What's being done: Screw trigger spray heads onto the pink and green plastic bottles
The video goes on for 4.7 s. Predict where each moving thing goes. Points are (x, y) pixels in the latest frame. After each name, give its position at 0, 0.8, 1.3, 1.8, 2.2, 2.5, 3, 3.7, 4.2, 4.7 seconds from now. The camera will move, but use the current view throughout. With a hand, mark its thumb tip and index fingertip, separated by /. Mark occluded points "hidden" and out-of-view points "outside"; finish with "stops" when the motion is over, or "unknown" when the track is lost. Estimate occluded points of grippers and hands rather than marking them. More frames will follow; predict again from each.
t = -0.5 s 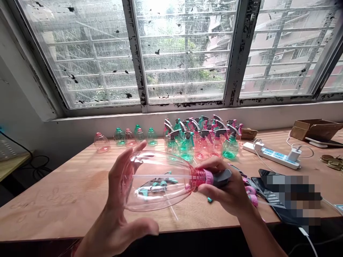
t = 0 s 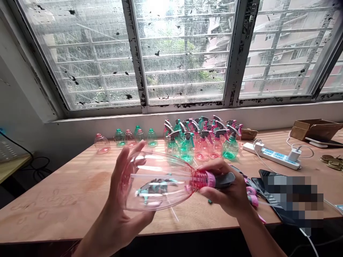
clear pink plastic bottle: (160, 181) (159, 185) (157, 183) (159, 180) (160, 179) (157, 180) (155, 180) (160, 170) (153, 164) (150, 170)
pink and grey trigger spray head: (220, 181) (218, 177) (216, 176) (215, 175) (216, 176) (215, 179) (209, 178) (202, 183) (201, 178) (192, 185)
left hand: (156, 199)/(127, 147) (158, 204)/(133, 152) (155, 200)/(130, 151) (155, 199)/(133, 149) (156, 205)/(136, 151) (151, 204)/(128, 151) (160, 211)/(124, 150) (137, 191)/(137, 174) (137, 180)/(137, 158) (139, 172)/(136, 144)
right hand: (194, 191)/(199, 174) (193, 189)/(198, 174) (191, 190)/(196, 174) (192, 185)/(196, 173) (193, 187)/(196, 173) (190, 190)/(194, 175) (191, 193)/(193, 179) (193, 163)/(192, 184) (184, 180)/(187, 176) (175, 192)/(180, 179)

